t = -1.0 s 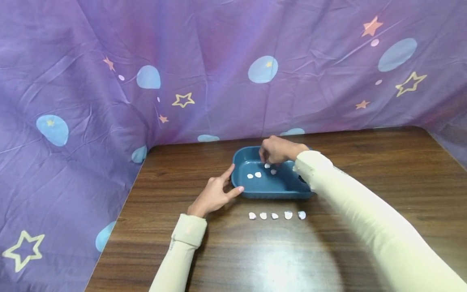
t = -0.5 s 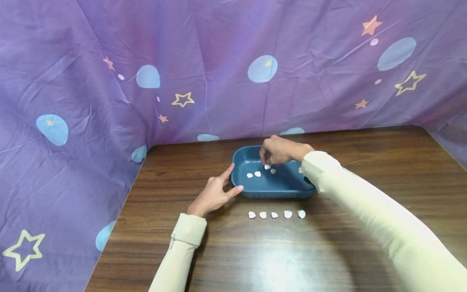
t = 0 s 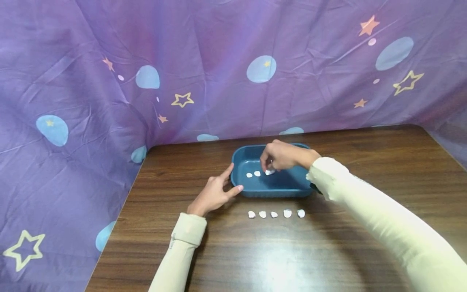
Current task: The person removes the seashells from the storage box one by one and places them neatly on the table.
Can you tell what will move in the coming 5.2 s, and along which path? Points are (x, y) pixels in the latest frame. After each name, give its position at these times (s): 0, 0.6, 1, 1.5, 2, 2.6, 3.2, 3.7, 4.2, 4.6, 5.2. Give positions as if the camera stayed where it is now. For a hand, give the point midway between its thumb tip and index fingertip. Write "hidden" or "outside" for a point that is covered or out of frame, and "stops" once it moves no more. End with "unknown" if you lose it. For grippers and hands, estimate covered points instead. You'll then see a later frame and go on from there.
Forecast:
small white seashell: (268, 173) (277, 176) (287, 179) (296, 181) (305, 186) (309, 195) (308, 216) (306, 224) stops
right hand: (273, 170) (282, 173) (291, 176) (298, 179) (307, 184) (313, 192) (309, 211) (308, 217) stops

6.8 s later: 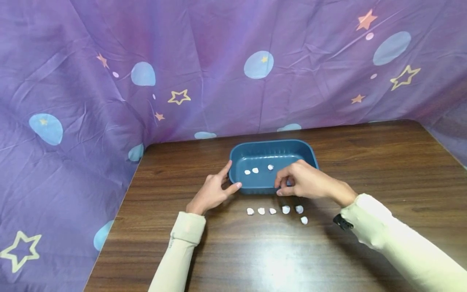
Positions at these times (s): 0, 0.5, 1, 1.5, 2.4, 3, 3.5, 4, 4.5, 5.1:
small white seashell: (270, 167) (270, 167) (270, 167) (270, 167) (270, 167) (268, 166) (269, 160) (272, 163) (274, 173) (277, 186)
right hand: (282, 191) (278, 179) (279, 167) (278, 166) (276, 166) (275, 165) (277, 160) (279, 164) (281, 175) (283, 186)

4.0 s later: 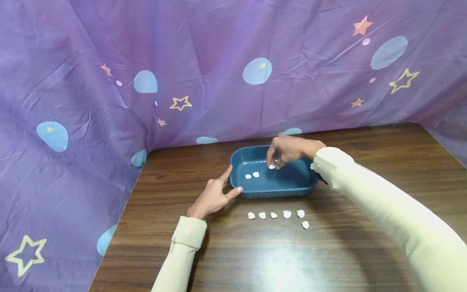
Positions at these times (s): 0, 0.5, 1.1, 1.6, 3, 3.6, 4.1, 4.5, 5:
small white seashell: (271, 166) (274, 176) (276, 189) (280, 201) (288, 222) (289, 226) stops
right hand: (279, 167) (281, 178) (283, 190) (285, 202) (294, 223) (296, 227) (295, 226) (292, 220) (283, 209)

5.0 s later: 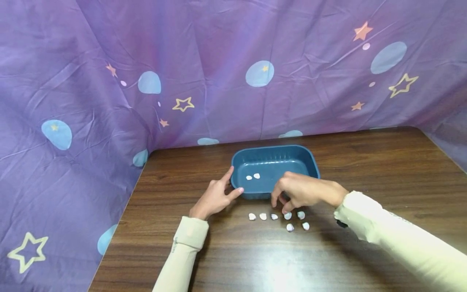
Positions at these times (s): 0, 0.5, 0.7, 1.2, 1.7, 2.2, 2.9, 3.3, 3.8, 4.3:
right hand: (284, 209) (278, 196) (275, 192) (270, 184) (268, 177) (267, 175) stops

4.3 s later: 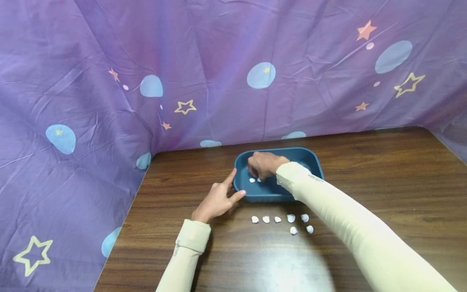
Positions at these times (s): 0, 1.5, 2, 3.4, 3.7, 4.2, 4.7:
small white seashell: (259, 179) (263, 176) (265, 174) hidden hidden hidden (284, 184)
right hand: (266, 178) (272, 174) (273, 174) (290, 183) stops

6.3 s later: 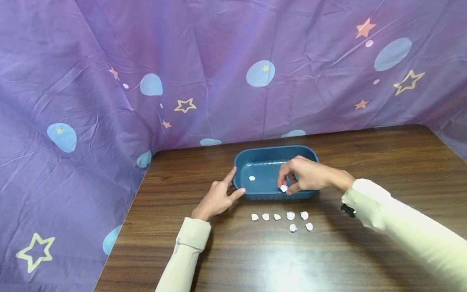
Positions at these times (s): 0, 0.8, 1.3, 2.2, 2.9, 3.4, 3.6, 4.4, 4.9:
small white seashell: (284, 188) (281, 202) (280, 212) (280, 225) stops
right hand: (288, 190) (286, 204) (285, 214) (287, 227) (287, 229) (286, 228) (284, 227) (274, 208) (263, 189)

